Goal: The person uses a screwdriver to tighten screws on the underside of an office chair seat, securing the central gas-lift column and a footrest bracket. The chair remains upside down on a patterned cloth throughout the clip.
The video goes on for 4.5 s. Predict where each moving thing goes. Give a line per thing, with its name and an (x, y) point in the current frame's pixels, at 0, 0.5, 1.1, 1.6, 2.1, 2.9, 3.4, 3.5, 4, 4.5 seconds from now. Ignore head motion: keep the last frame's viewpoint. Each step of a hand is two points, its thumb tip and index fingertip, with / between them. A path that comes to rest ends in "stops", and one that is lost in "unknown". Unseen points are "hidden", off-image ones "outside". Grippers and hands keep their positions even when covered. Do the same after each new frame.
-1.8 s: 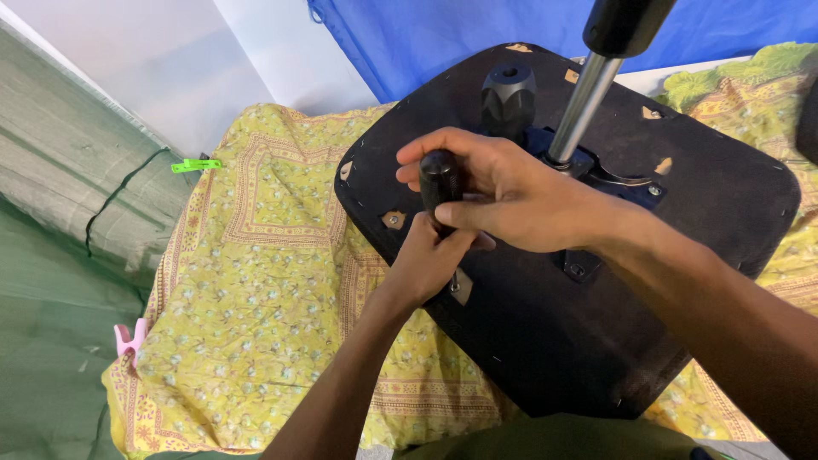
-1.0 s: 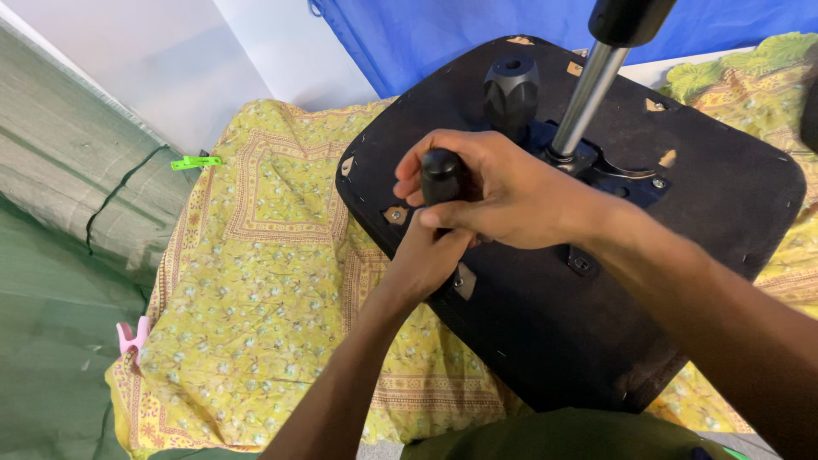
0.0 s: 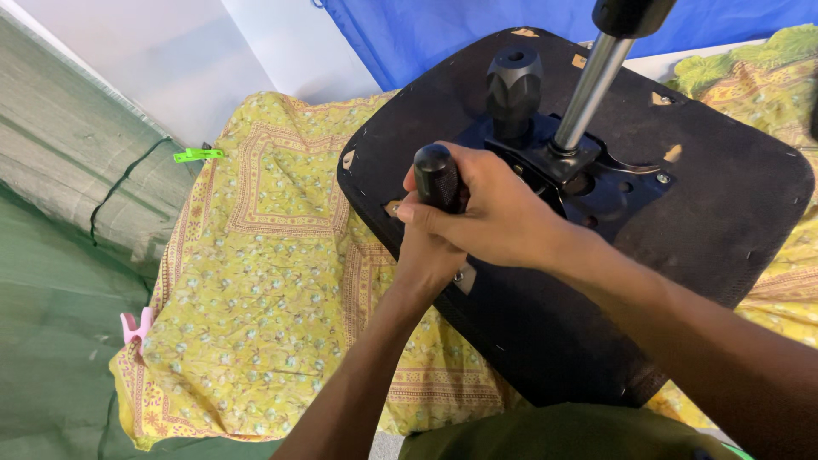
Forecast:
black-handled screwdriver: (442, 202) (474, 179) (440, 189) (459, 187) (491, 191) (616, 177) (628, 192) (628, 193) (626, 194) (620, 206)
left hand: (481, 211)/(474, 208) (532, 224)/(533, 198) (454, 183)/(422, 183) (477, 174)/(459, 163) (519, 183)/(508, 177) (572, 215)/(553, 192) (613, 303)/(566, 252) (610, 305)/(566, 257) (616, 306)/(574, 272) (600, 274)/(572, 229)
right hand: (403, 218)/(421, 194) (457, 194)/(463, 165) (442, 202)/(449, 179) (450, 199)/(464, 176) (475, 205)/(488, 189) (584, 200)/(602, 179) (591, 212)/(616, 189) (590, 212)/(617, 189) (587, 226)/(611, 194) (562, 194)/(570, 170)

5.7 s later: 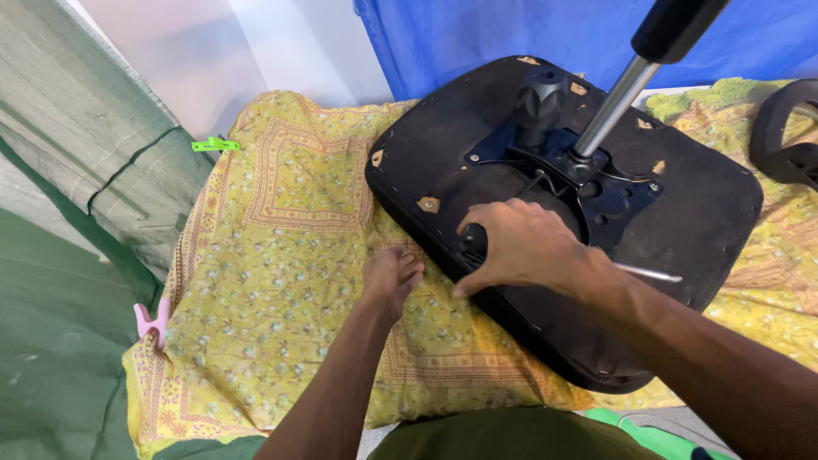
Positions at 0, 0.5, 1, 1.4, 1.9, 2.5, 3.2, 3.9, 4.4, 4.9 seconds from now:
black-handled screwdriver: (550, 253) (534, 251) (561, 239) (542, 248) (537, 255) (602, 222) (612, 228) (632, 231) (636, 233) (543, 213)
black office chair seat with gas-lift column: (564, 215) (552, 205) (540, 214) (551, 210) (551, 208) (563, 208) stops
left hand: (396, 250)/(404, 251) (409, 237)/(423, 235) (463, 281)/(432, 217) (448, 278)/(417, 225) (425, 260)/(393, 216) (502, 155)/(494, 175) (633, 240)/(617, 235) (655, 244)/(632, 236) (659, 244)/(637, 235) (569, 216)/(560, 215)
right hand: (453, 296)/(460, 227) (481, 261)/(495, 245) (497, 249)/(517, 227) (483, 263)/(499, 251) (479, 272)/(500, 258) (555, 231)/(579, 216) (741, 141)/(722, 126) (744, 184)/(734, 154) (741, 171)/(739, 163) (791, 120)/(792, 110)

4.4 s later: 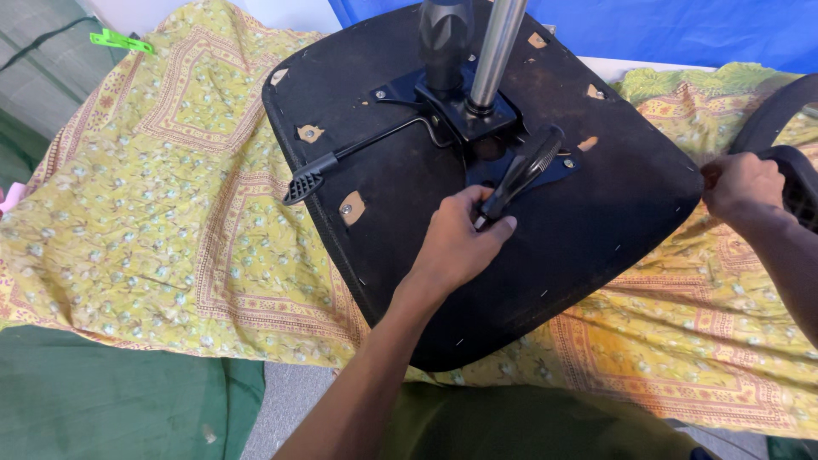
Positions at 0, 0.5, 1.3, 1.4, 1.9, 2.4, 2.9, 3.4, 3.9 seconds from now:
black-handled screwdriver: (496, 206) (380, 158) (251, 133) (239, 126) (288, 142) (210, 164) (186, 193) (150, 177) (233, 136)
silver screw: hidden hidden (510, 143) (491, 136) (310, 169) (150, 198) hidden hidden hidden
left hand: (510, 220)/(500, 210) (409, 168)/(399, 164) (289, 140)/(274, 147) (279, 134)/(264, 139) (323, 125)/(309, 132) (246, 175)/(227, 178) (201, 219)/(194, 204) (167, 190)/(163, 185) (257, 144)/(251, 137)
right hand: (701, 184)/(703, 175) (734, 126)/(739, 114) (514, 140)/(506, 115) (489, 136)/(477, 113) (316, 144)/(308, 136) (328, 155)/(324, 145) (361, 144)/(359, 134) (481, 93)/(559, 55) outside

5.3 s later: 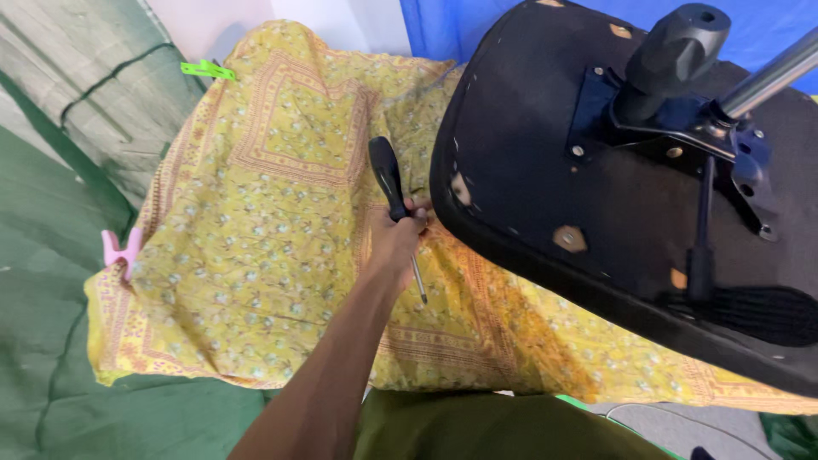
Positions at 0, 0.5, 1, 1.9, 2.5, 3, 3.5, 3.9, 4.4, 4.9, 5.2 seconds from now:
black-handled screwdriver: (399, 211) (413, 233) (417, 166) (422, 180) (525, 188) (637, 223) (633, 226) (633, 218) (705, 203) outside outside
black office chair seat with gas-lift column: hidden hidden (648, 191) (666, 201) stops
silver screw: hidden hidden hidden hidden (590, 193) (793, 214) (776, 238) (765, 230) (765, 238) (773, 231) (778, 226)
left hand: (424, 213)/(415, 207) (427, 240)/(427, 233) (433, 183)/(421, 179) (430, 192)/(424, 189) (570, 202)/(544, 203) (691, 234)/(653, 239) (671, 233)/(643, 244) (662, 232)/(639, 238) (759, 199)/(725, 213) outside (779, 240)/(786, 181)

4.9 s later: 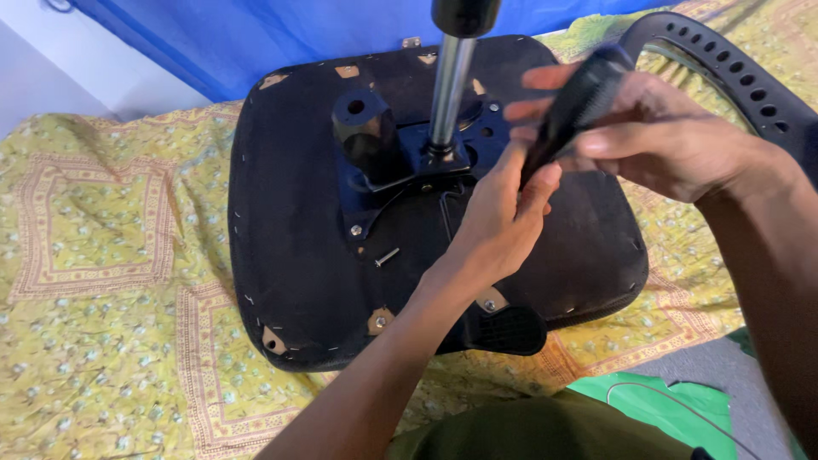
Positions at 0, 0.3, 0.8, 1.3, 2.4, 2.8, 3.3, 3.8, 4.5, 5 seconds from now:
black-handled screwdriver: (541, 153) (579, 142) (587, 132) (580, 133) (555, 129) (558, 128) (560, 127) (568, 129) (572, 124) (583, 115)
left hand: (557, 166)/(552, 159) (537, 205)/(520, 150) (530, 194)/(526, 186) (536, 191)/(532, 193) (563, 167)/(551, 163) (554, 164)/(552, 162) (555, 167)/(554, 167) (580, 155)/(558, 156) (595, 147)/(574, 134) (596, 130)/(585, 131)
right hand: (562, 153)/(539, 105) (551, 127)/(571, 105) (559, 114)/(592, 95) (551, 129)/(579, 104) (560, 129)/(563, 83) (555, 130)/(597, 66) (552, 134)/(558, 92) (545, 129)/(585, 81) (553, 115)/(602, 71) (585, 94)/(615, 27)

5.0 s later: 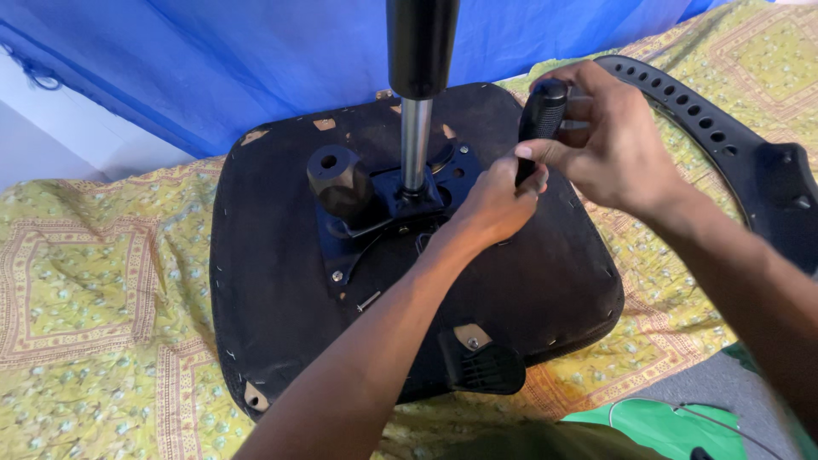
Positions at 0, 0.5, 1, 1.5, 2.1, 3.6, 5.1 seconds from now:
left hand: (544, 174)/(535, 173) (562, 169)/(556, 169) (549, 174)/(535, 163) (558, 173)/(551, 164) (566, 172)/(569, 175) (562, 177)/(558, 179) (555, 181)/(552, 181)
right hand: (522, 147)/(541, 89) (529, 147)/(518, 109) (511, 147)/(544, 112) (523, 145)/(541, 105) (551, 144)/(545, 98) (528, 155)/(524, 112) (525, 166)/(529, 126)

